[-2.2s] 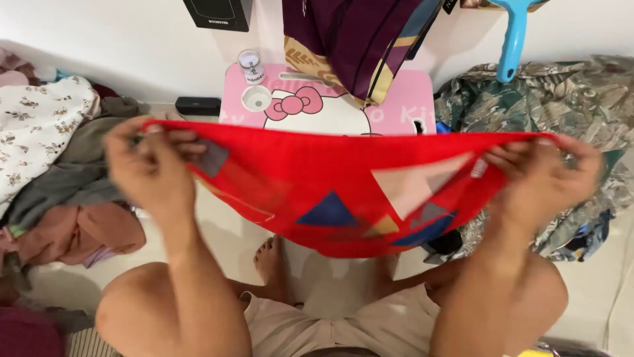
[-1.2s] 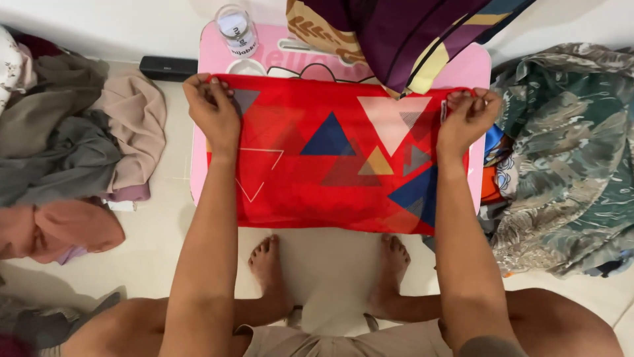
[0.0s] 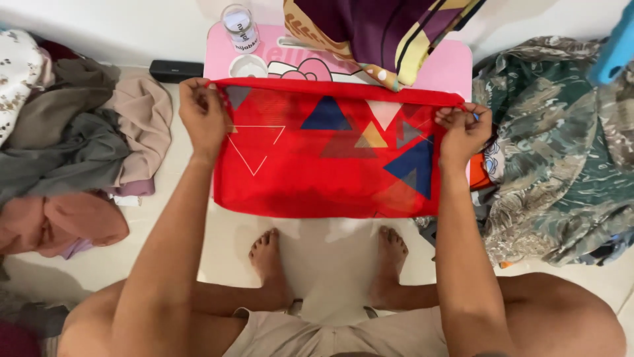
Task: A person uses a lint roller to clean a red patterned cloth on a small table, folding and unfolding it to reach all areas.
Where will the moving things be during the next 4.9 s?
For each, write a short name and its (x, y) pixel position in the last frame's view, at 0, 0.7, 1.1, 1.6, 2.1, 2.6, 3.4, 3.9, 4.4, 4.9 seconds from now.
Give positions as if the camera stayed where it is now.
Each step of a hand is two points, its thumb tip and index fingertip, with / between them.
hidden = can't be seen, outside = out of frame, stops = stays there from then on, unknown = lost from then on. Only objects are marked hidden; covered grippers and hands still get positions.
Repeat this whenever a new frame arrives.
red cloth with triangle pattern: (329, 151) (342, 174) (342, 179) (340, 170) (339, 170) (341, 169) (346, 156) (360, 173) (359, 201) (335, 205)
left hand: (210, 86)/(208, 85) (221, 177)/(214, 172) (220, 187)/(212, 184) (236, 167)/(230, 164) (224, 154)/(213, 151) (222, 182)/(217, 178) (177, 83)/(170, 81) outside outside (207, 114)/(210, 107)
right hand: (461, 111)/(467, 105) (467, 180)/(466, 176) (468, 186)/(468, 184) (449, 170)/(450, 167) (465, 148)/(466, 150) (456, 183)/(457, 185) (535, 107)/(553, 104) outside unknown

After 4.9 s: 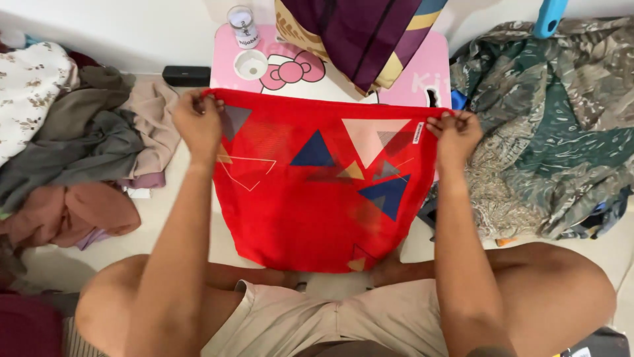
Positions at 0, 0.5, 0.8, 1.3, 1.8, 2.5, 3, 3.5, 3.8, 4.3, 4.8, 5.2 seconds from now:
red cloth with triangle pattern: (324, 180) (324, 143) (321, 125) (322, 135) (326, 155) (329, 144) (327, 153) (328, 153) (331, 154) (329, 157) (322, 154) (325, 145)
left hand: (206, 100)/(208, 93) (222, 89)/(224, 82) (221, 69)/(223, 62) (207, 86)/(207, 85) (218, 135)/(219, 134) (219, 110)/(219, 109) (214, 150)/(220, 150) (223, 156)/(222, 150) (221, 157)/(221, 152) (222, 163)/(223, 157) (216, 114)/(200, 112) (224, 97)/(207, 99)
right hand: (448, 112)/(454, 113) (429, 98)/(433, 97) (428, 76)/(429, 76) (440, 94)/(446, 91) (428, 148)/(431, 144) (437, 119)/(439, 115) (442, 150)/(439, 148) (432, 154)/(431, 151) (432, 154)/(433, 150) (440, 159)/(435, 154) (418, 136)/(420, 131) (366, 118)/(377, 101)

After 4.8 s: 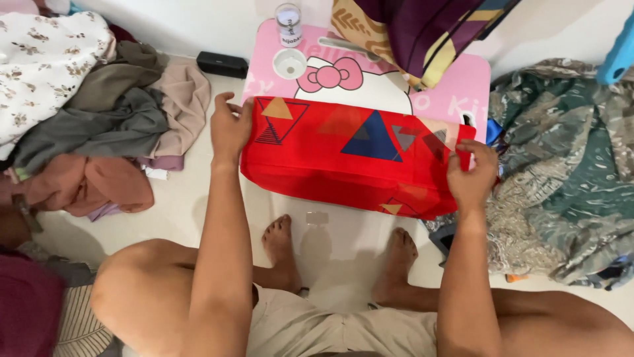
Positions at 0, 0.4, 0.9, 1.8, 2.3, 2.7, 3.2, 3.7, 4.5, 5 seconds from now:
red cloth with triangle pattern: (352, 159) (353, 149) (352, 147) (355, 154) (354, 144) (353, 136) (350, 135) (357, 139) (356, 142) (362, 140)
left hand: (251, 102)/(234, 98) (258, 86)/(240, 85) (251, 92)/(238, 79) (340, 134)/(332, 107) (297, 103)/(278, 80) (296, 89)/(278, 66) (279, 94)/(268, 68) (264, 144)/(268, 126) (253, 129)/(257, 124) (253, 126)/(251, 122)
right hand: (453, 155)/(456, 150) (400, 128)/(414, 113) (395, 128)/(411, 112) (387, 142)/(398, 119) (426, 126)/(445, 108) (424, 111)/(444, 94) (437, 115)/(452, 97) (453, 171)/(458, 156) (460, 161)/(461, 156) (477, 155)/(478, 152)

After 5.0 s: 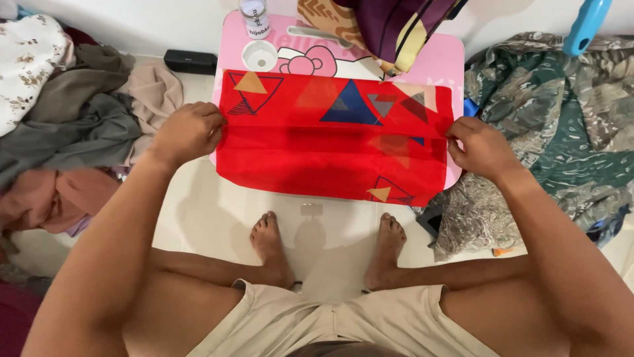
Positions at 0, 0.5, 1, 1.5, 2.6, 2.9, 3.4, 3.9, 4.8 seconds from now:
blue lint roller: (587, 25) (587, 25) (587, 25) (587, 25) (587, 25) (587, 25) outside (350, 40) (408, 113)
left hand: (220, 131)/(218, 127) (219, 144)/(220, 141) (286, 116)/(286, 99) (331, 120)/(324, 91) (251, 108)/(234, 82) (249, 111)/(232, 83) (247, 110)/(231, 83) (243, 104)/(228, 79) (239, 106)/(224, 78)
right hand: (450, 144)/(451, 141) (438, 159)/(436, 153) (391, 128)/(390, 111) (362, 114)/(374, 87) (409, 115)/(428, 90) (493, 97)/(504, 86) outside (374, 61)/(372, 37) (418, 116)/(419, 104)

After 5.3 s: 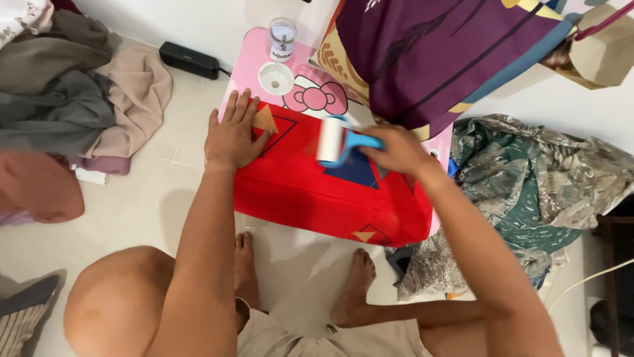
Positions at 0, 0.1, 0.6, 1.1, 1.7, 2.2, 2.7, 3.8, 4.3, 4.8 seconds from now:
blue lint roller: (346, 142) (377, 152) (347, 151) (303, 147) (414, 191) (224, 158) (277, 171) (370, 162) (469, 191) (374, 167)
left hand: (269, 131)/(256, 99) (269, 130)/(255, 98) (264, 122)/(254, 97) (251, 138)/(239, 115) (259, 123)/(243, 103) (240, 110)/(226, 85) (258, 134)/(252, 129) (297, 155)/(299, 139) (287, 168)/(295, 139) (285, 167)/(293, 137)
right hand: (363, 152)/(361, 139) (397, 165)/(397, 153) (366, 159)/(366, 147) (326, 149)/(324, 135) (431, 193)/(428, 181) (262, 160)/(260, 152) (308, 180)/(306, 166) (376, 169)/(371, 154) (466, 199)/(463, 184) (377, 176)/(370, 159)

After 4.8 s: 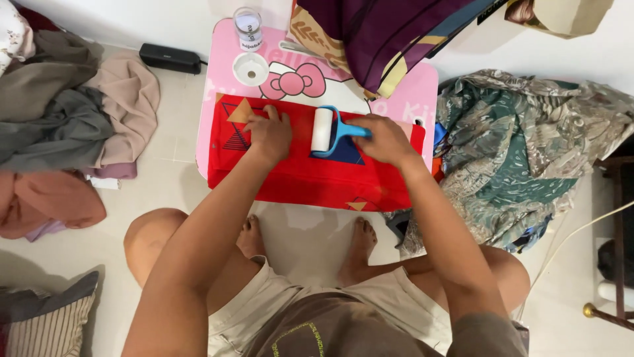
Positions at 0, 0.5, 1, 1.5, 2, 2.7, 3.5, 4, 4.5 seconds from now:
blue lint roller: (335, 131) (429, 160) (257, 141) (306, 120) (215, 109) (221, 133) (397, 126) (309, 131) (367, 146)
left hand: (273, 146)/(278, 116) (287, 150)/(282, 118) (268, 100)/(249, 62) (313, 183)/(311, 172) (316, 188)/(317, 183) (321, 192)/(319, 192) (249, 139)/(250, 136) (227, 118)/(220, 127) (242, 122)/(224, 110)
right hand: (358, 141)/(349, 126) (446, 172)/(441, 159) (290, 143)/(276, 131) (327, 128)/(316, 113) (239, 119)/(229, 103) (248, 140)/(237, 124) (416, 134)/(412, 121) (332, 139)/(324, 125) (386, 158)/(379, 142)

